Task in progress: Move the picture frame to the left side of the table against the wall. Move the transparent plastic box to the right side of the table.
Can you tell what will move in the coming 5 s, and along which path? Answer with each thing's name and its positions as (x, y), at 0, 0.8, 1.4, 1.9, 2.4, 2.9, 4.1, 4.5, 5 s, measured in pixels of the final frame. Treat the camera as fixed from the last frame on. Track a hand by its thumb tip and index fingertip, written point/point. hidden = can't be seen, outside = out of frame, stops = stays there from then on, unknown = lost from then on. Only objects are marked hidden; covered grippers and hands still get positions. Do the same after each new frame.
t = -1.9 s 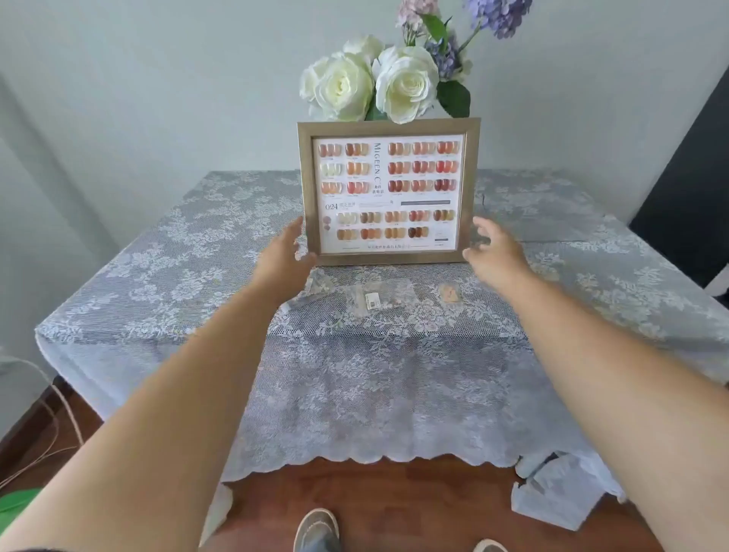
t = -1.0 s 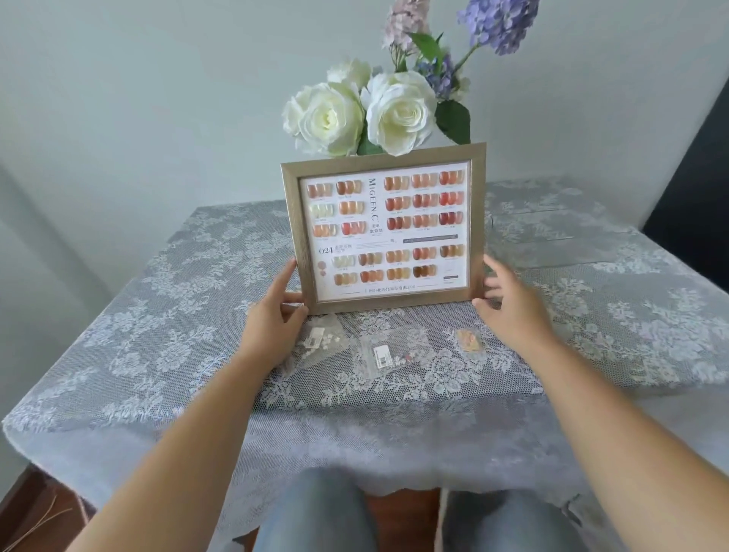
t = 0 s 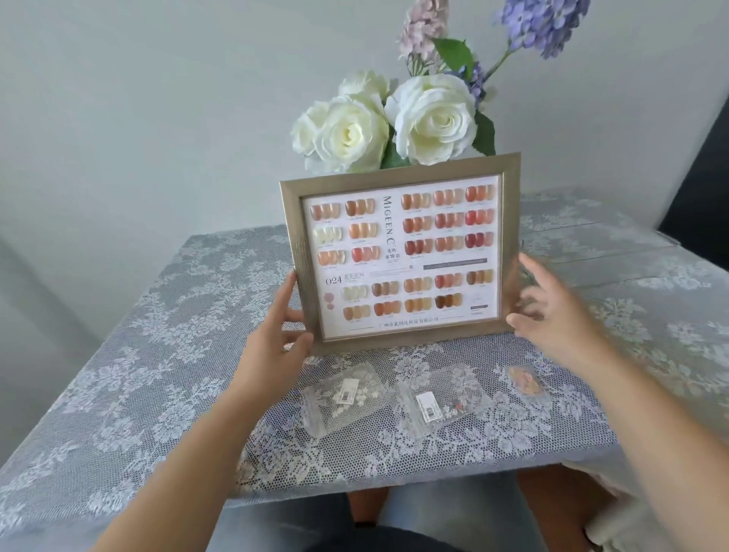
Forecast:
gold picture frame with nail color chart: (404, 256) (251, 271) (217, 229) (222, 192) (240, 193) (249, 193) (249, 201) stops
left hand: (310, 333)/(294, 271) (159, 352)/(129, 292) (141, 302)/(116, 248) (156, 253)/(140, 204) (181, 245)/(171, 202) (191, 243)/(182, 203) (210, 249)/(207, 215) (277, 318)/(285, 294) (359, 403)/(352, 351)
right hand: (504, 317)/(524, 248) (361, 321)/(356, 251) (314, 271)/(310, 212) (300, 233)/(297, 182) (309, 231)/(311, 186) (316, 231)/(316, 186) (317, 236)/(312, 223) (334, 266)/(326, 256) (429, 334)/(412, 313)

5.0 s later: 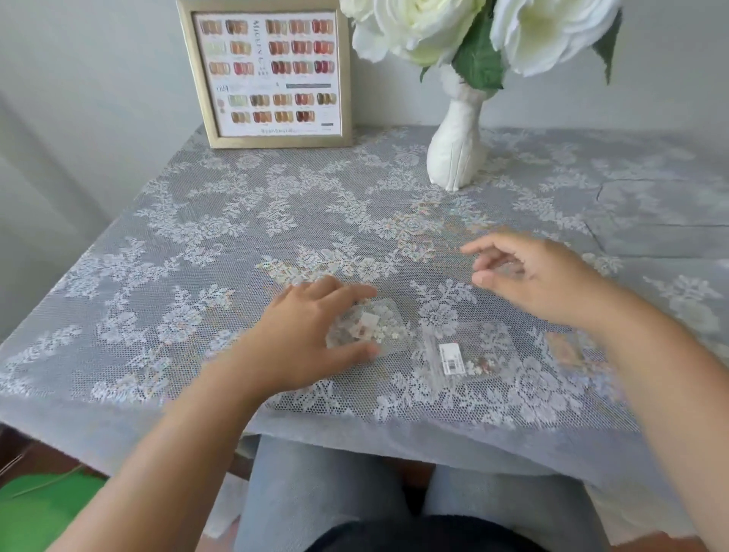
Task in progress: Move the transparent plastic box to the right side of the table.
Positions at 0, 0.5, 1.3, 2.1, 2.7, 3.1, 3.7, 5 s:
small clear bag of white beads: (370, 328) (370, 318) (503, 283) (661, 199) (669, 204) (642, 236) stops
small clear bag of mixed beads with barcode label: (467, 355) (468, 351) (610, 291) outside (721, 218) (691, 237) stops
small clear bag with white label and red bead: hidden (644, 341) (644, 341) (644, 341) (644, 341) (644, 341) (644, 341) (680, 331)
left hand: (381, 346)/(379, 287) (373, 341)/(386, 277) (500, 265)/(533, 239) (661, 176)/(695, 166) (688, 176)/(698, 174) (655, 194)/(655, 201) (652, 272)/(646, 249) (594, 361)/(598, 334)
right hand: (471, 283)/(456, 256) (482, 380)/(465, 316) (653, 283)/(662, 272) outside outside outside/(728, 188) outside (680, 343)/(696, 302)

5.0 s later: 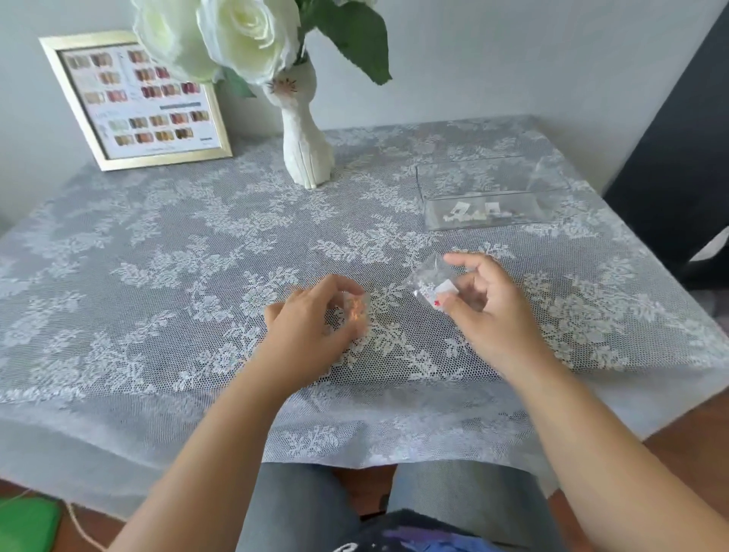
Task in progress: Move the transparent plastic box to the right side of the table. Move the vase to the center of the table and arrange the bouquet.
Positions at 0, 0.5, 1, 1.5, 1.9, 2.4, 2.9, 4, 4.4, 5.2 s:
tiny bag of orange-gold decorations: (355, 310) (381, 258) (452, 185) (454, 207) (467, 221) stops
small clear bag with white label and red bead: (440, 287) (528, 187) (518, 185) (501, 201) stops
bouquet of white roses and lilacs: (256, 34) (256, 34) (256, 34) (256, 34) (256, 34) (256, 34) (256, 34) (256, 34) (256, 34) (276, 21)
left hand: (366, 320)/(364, 296) (378, 265)/(371, 249) (462, 178)/(450, 176) (459, 194)/(461, 193) (421, 182)/(434, 181) (304, 229)/(314, 228) (274, 239)/(283, 218) (270, 237)/(279, 211) (276, 201)/(278, 180) (303, 143)/(288, 110)
right hand: (440, 297)/(443, 260) (538, 179)/(531, 163) (514, 176)/(506, 185) (515, 177)/(501, 192) (524, 166)/(506, 171) (398, 184)/(381, 177) (326, 212)/(323, 200) (330, 217)/(327, 197) (328, 208)/(330, 188) (309, 170)/(325, 132)

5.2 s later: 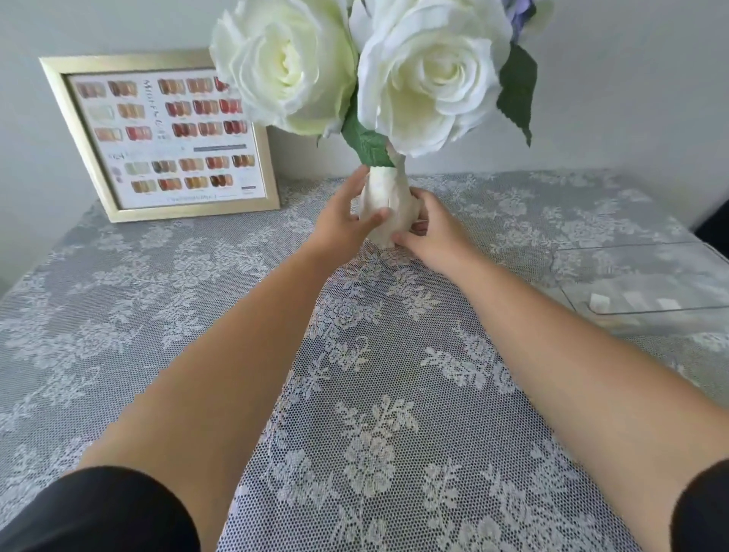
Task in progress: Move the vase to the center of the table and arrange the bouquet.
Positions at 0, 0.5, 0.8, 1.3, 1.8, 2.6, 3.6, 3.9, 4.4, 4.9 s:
white ceramic cat vase: (388, 201) (384, 178) stops
bouquet of white roses and lilacs: (387, 63) (391, 42) (402, 27) (402, 27) outside outside outside outside (385, 7) (387, 8)
left hand: (391, 210)/(367, 165) (384, 187)/(367, 149) (376, 187)/(346, 143) (346, 131)/(269, 43) (335, 71)/(318, 34) (356, 71)/(348, 41) (357, 59)/outside (373, 46)/outside (357, 40)/outside (357, 42)/outside
right hand: (389, 238)/(407, 191) (387, 214)/(406, 169) (395, 204)/(419, 156) (385, 103)/(430, 9) outside outside outside outside outside outside

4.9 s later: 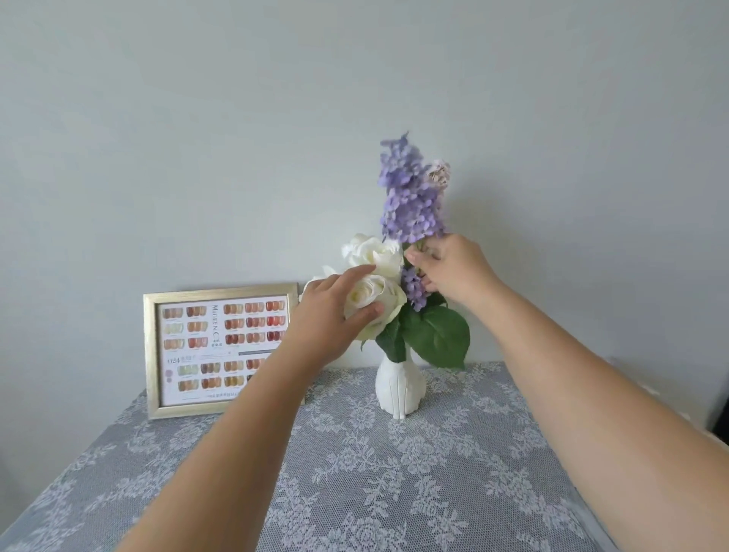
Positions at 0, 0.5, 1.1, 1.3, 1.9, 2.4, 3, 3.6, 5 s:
left hand: (378, 301)/(370, 263) (379, 301)/(368, 265) (388, 296)/(367, 257) (386, 295)/(362, 254) (389, 296)/(358, 259) (379, 330)/(352, 278) (375, 309)/(361, 274) (376, 306)/(362, 273) (387, 296)/(377, 270)
right hand: (407, 249)/(413, 259) (398, 258)/(408, 277) (405, 273)/(417, 269) (399, 277)/(412, 277) (410, 284)/(411, 274) (431, 277)/(450, 244) (421, 276)/(428, 268) (435, 210)/(439, 215) (425, 245)/(426, 237)

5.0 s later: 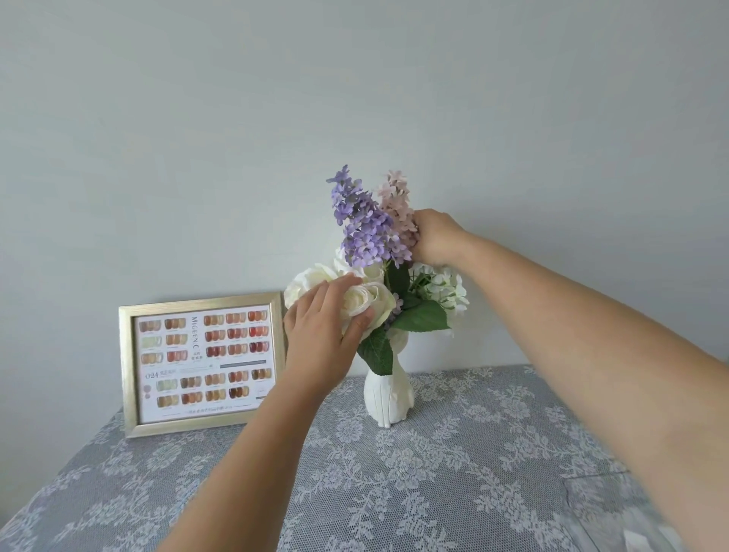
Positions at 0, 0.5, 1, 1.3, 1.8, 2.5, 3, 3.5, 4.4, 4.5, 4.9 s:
left hand: (368, 306)/(358, 279) (326, 335)/(308, 286) (349, 352)/(344, 310) (329, 301)/(325, 271) (354, 289)/(354, 268) (339, 253)/(337, 232) (332, 273)/(348, 256) (323, 273)/(322, 250) (336, 320)/(336, 301) (341, 317)/(342, 297) (352, 319)/(349, 300)
right hand: (411, 251)/(411, 242) (395, 323)/(400, 283) (408, 335)/(402, 300) (407, 286)/(410, 244) (379, 277)/(388, 244) (395, 273)/(396, 256) (391, 275)/(393, 259) (416, 277)/(426, 251) (411, 309)/(418, 273) (402, 314)/(402, 280) (390, 338)/(384, 309)

